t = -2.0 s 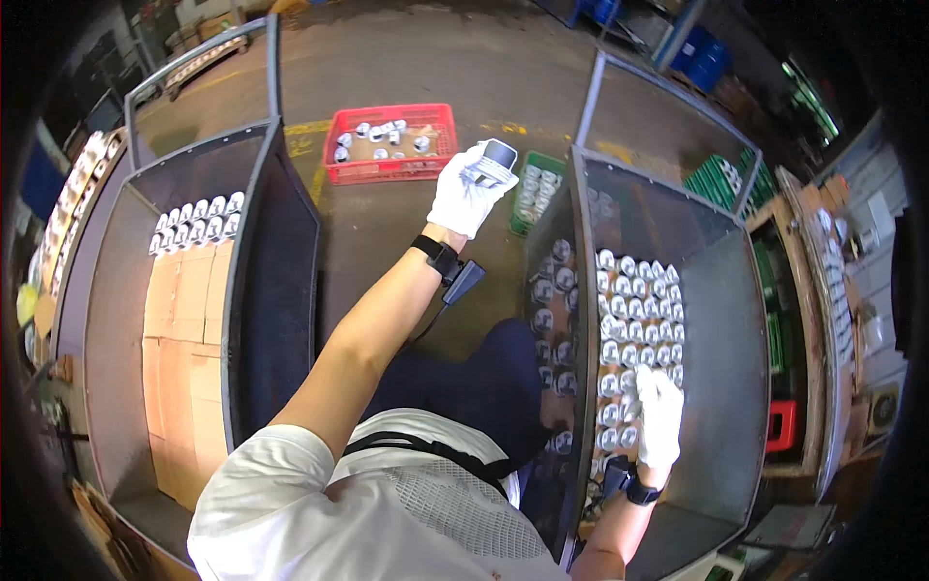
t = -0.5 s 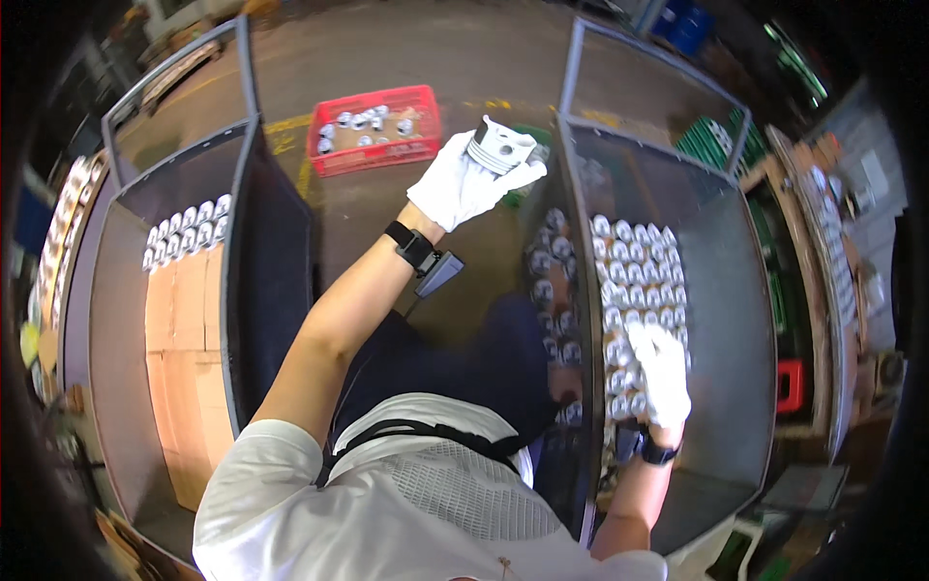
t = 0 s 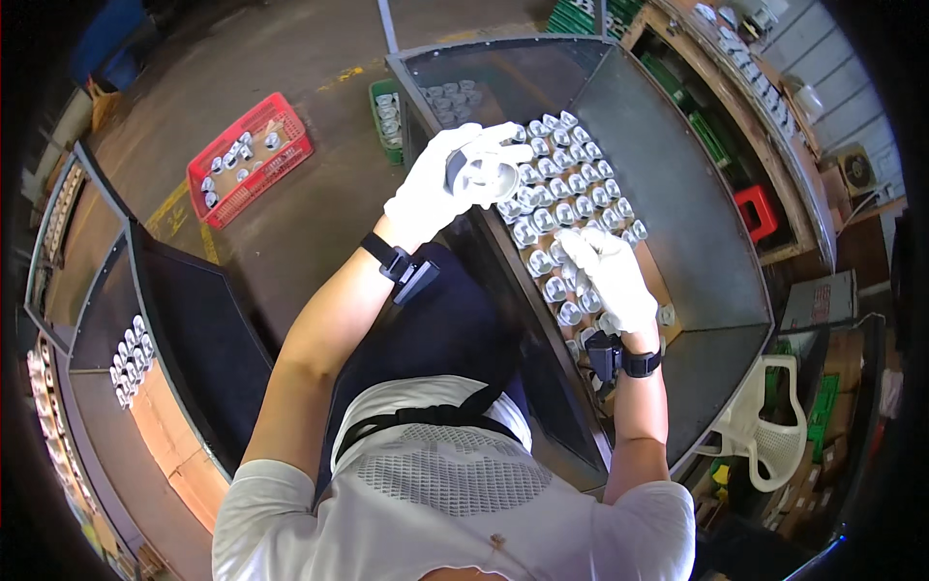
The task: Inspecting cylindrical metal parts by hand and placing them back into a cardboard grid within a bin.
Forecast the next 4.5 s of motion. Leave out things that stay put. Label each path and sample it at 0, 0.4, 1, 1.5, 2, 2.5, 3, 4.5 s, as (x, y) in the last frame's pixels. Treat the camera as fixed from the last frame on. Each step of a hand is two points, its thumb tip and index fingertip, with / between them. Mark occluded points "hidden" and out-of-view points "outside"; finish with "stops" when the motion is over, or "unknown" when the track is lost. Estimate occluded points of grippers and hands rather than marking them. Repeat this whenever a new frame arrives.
silver piston with dark skirt: (482, 174) (533, 207) (598, 229) (544, 275) (532, 279) (531, 283) stops
silver piston with dark skirt: hidden hidden (557, 283) (557, 283) (557, 283) (557, 283) (556, 281) (600, 244)
left hand: (470, 134)/(513, 131) (536, 178)/(557, 165) (510, 184)/(512, 178) (514, 194)/(513, 189) (511, 192)/(511, 185) (512, 191)/(512, 184) (508, 192)/(510, 185) (575, 274)/(589, 240)
right hand: (567, 249)/(559, 246) (544, 223)/(558, 186) (577, 263)/(577, 272) (530, 314)/(532, 314) (503, 315)/(507, 320) (505, 318)/(508, 322) (539, 321)/(540, 315) (592, 265)/(588, 253)

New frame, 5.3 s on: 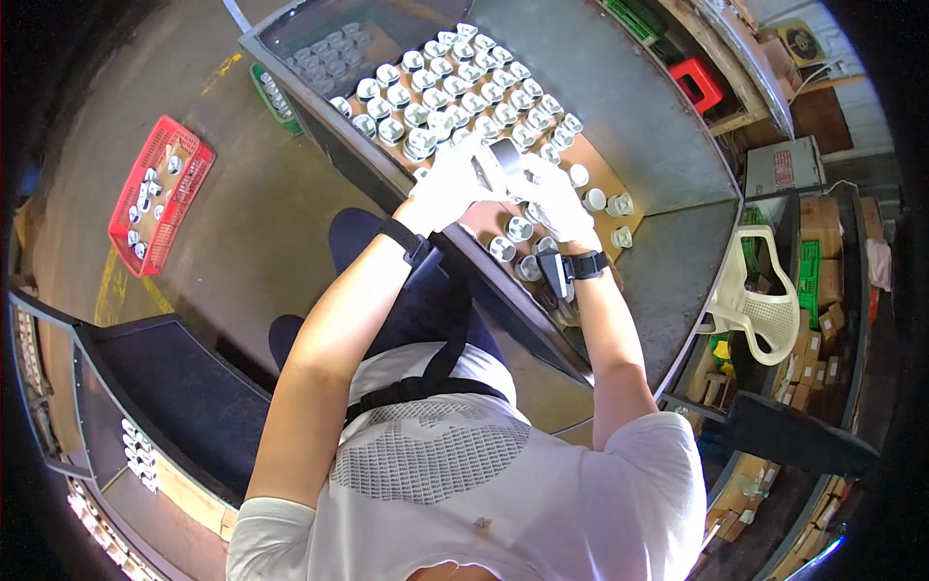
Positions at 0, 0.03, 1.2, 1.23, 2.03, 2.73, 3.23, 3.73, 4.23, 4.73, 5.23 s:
silver piston with dark skirt: (498, 164) (498, 163) (500, 156) (502, 156) (501, 147) (499, 172) (481, 220) stops
silver piston with dark skirt: (518, 171) (518, 171) (518, 171) (518, 171) (518, 171) (518, 171) (518, 171) (524, 166) (519, 163) (527, 140) (535, 153)
left hand: (508, 188)/(494, 140) (508, 186)/(494, 139) (510, 186)/(497, 127) (509, 182)/(498, 129) (505, 178)/(508, 151) (466, 143)/(477, 122) (423, 146)/(422, 135) (426, 152)/(432, 138) (429, 155)/(433, 141) (433, 151)/(430, 148) (507, 184)/(510, 167)
right hand: (513, 187)/(509, 175) (513, 187)/(508, 174) (520, 191)/(516, 176) (520, 191)/(516, 176) (560, 155)/(547, 148) (508, 182)/(498, 180) (485, 237)/(492, 236) (510, 206)/(517, 201) (512, 196)/(511, 199) (520, 185)/(518, 174) (536, 177)/(531, 164)

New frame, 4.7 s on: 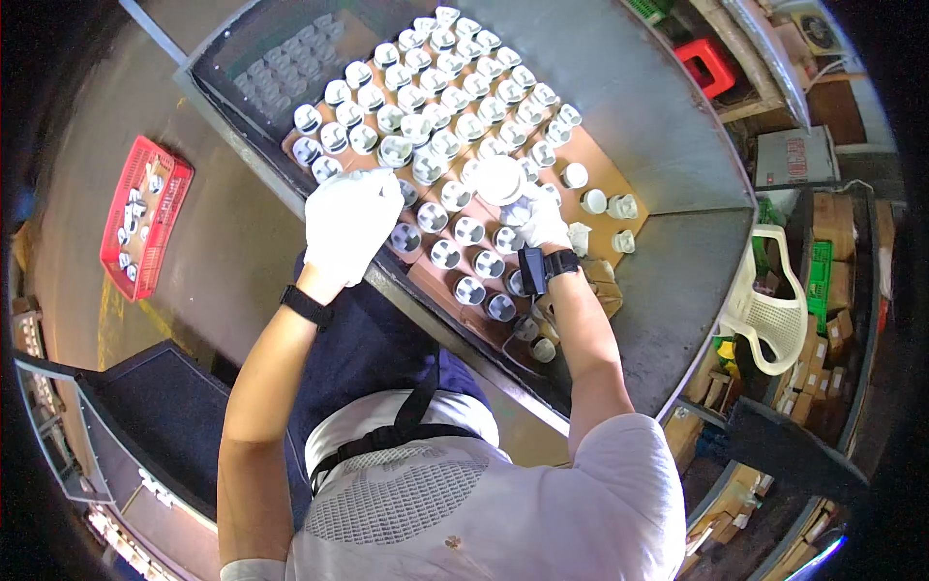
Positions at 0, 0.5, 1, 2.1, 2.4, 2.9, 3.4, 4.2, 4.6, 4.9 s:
silver piston with dark skirt: (498, 180) (503, 192) (471, 204) (457, 222) (456, 230) (463, 228) (494, 238) (492, 209) stops
left hand: (388, 192)/(386, 186) (476, 232)/(483, 203) (474, 233)/(458, 173) (485, 256)/(472, 183) (481, 249)/(463, 178) (446, 212)/(455, 177) (472, 244)/(479, 205) (391, 214)/(416, 187) (401, 220)/(421, 188) (401, 218)/(423, 191)
right hand: (506, 201)/(503, 188) (518, 206)/(513, 188) (491, 223)/(491, 211) (547, 198)/(528, 182) (527, 202)/(511, 189) (489, 218)/(478, 230) (489, 273)/(485, 255) (503, 210)/(505, 209) (530, 188)/(532, 185) (521, 174)/(517, 176)

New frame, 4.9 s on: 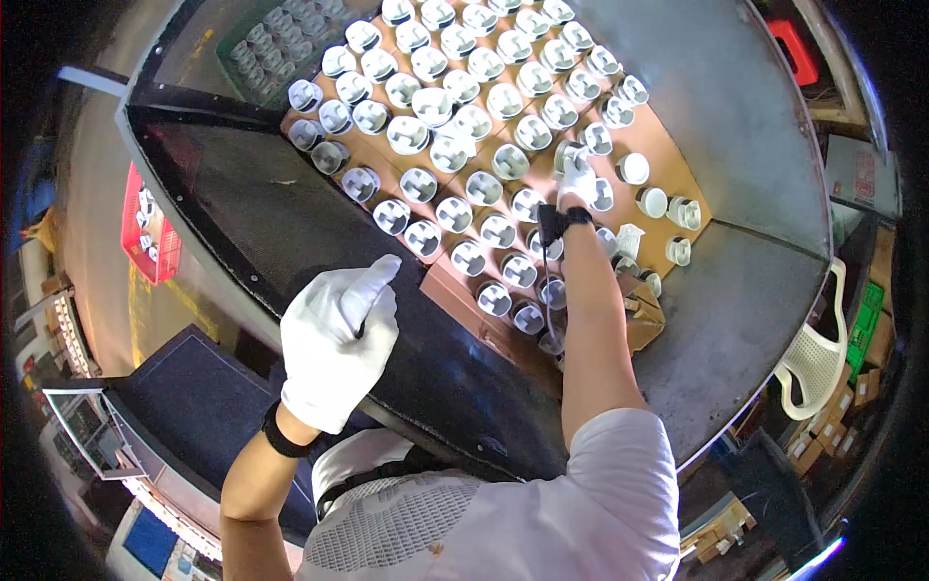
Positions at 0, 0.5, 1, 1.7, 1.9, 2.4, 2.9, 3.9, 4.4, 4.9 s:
silver piston with dark skirt: (570, 155) (533, 197) (541, 252) (438, 369) (440, 360) (433, 365) (423, 365) (426, 329) (426, 320) (419, 319)
left hand: (373, 301)/(398, 270) (388, 286)/(393, 265) (396, 279)/(407, 242) (425, 288)/(454, 235) (437, 281)/(461, 229) (466, 333)/(469, 245) (466, 328)/(452, 255) (431, 296)/(444, 243) (426, 305)/(442, 261) (421, 312)/(433, 263)
right hand: (569, 156)/(564, 156) (521, 208)/(529, 182) (544, 244)/(552, 205) (497, 312)/(507, 279) (493, 315)/(501, 281) (507, 311)/(501, 280) (560, 304)/(543, 255) (467, 278)/(462, 253) (477, 259)/(464, 223) (464, 254)/(458, 216)

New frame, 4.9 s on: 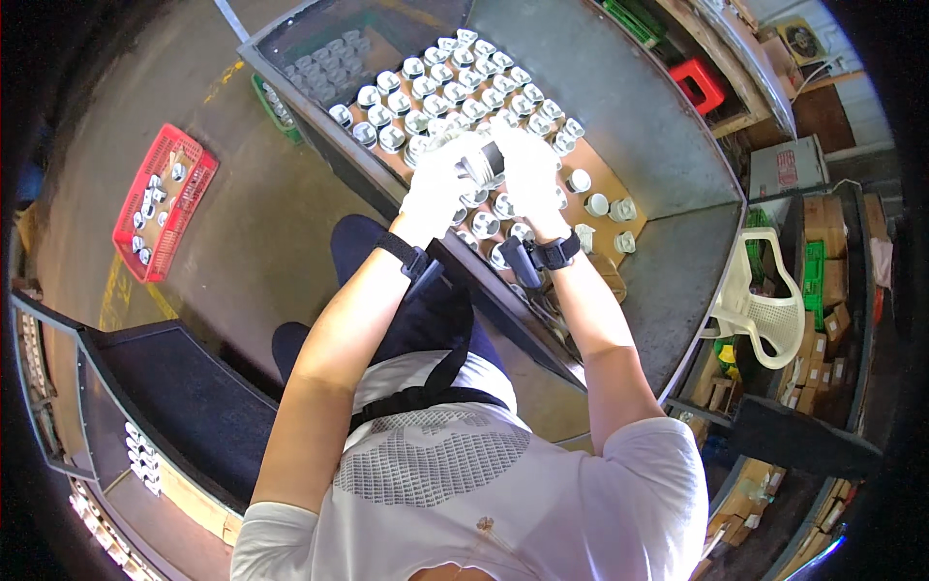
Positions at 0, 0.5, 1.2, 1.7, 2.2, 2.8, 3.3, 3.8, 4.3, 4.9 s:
silver piston with dark skirt: (483, 164) (471, 143) (458, 146) (488, 169) (539, 204) (523, 185) stops
silver piston with dark skirt: (551, 160) (551, 160) (551, 160) (551, 160) (551, 160) (551, 160) (547, 165) (531, 164) (532, 156) (530, 169)
left hand: (480, 171)/(487, 145) (471, 169)/(481, 155) (482, 154)/(481, 131) (490, 189)/(480, 141) (449, 162)/(456, 144) (432, 180)/(448, 159) (435, 186)/(450, 160) (437, 184)/(453, 161) (447, 172)/(452, 160) (509, 200)/(513, 169)
right hand: (500, 146)/(497, 129) (528, 149)/(522, 134) (544, 149)/(536, 139) (496, 174)/(482, 164) (537, 209)/(541, 203) (526, 193)/(529, 199) (542, 166)/(542, 164) (528, 190)/(529, 185) (523, 187)/(525, 172) (539, 184)/(530, 176)

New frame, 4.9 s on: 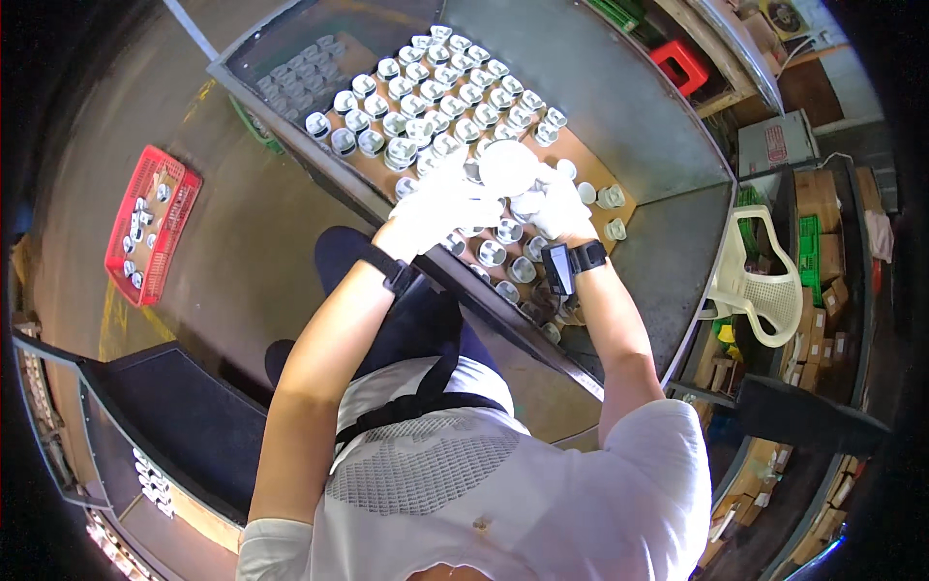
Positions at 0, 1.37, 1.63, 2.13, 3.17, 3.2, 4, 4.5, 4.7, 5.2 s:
silver piston with dark skirt: (507, 168) (485, 189) (486, 181) (467, 167) (451, 153) (451, 151) (454, 154) (449, 158) (451, 156) (446, 171)
left hand: (489, 201)/(491, 168) (487, 190)/(489, 153) (495, 211)/(490, 158) (491, 203)/(488, 155) (476, 182)/(486, 148) (475, 182)/(484, 149) (478, 180)/(486, 158) (478, 177)/(482, 153) (480, 179)/(480, 149) (473, 194)/(469, 158)
right hand: (520, 180)/(510, 173) (510, 187)/(498, 182) (519, 165)/(503, 157) (521, 183)/(506, 164) (537, 174)/(530, 172) (537, 175)/(530, 173) (533, 183)/(523, 169) (530, 164)/(518, 161) (521, 151)/(510, 136) (510, 147)/(494, 127)

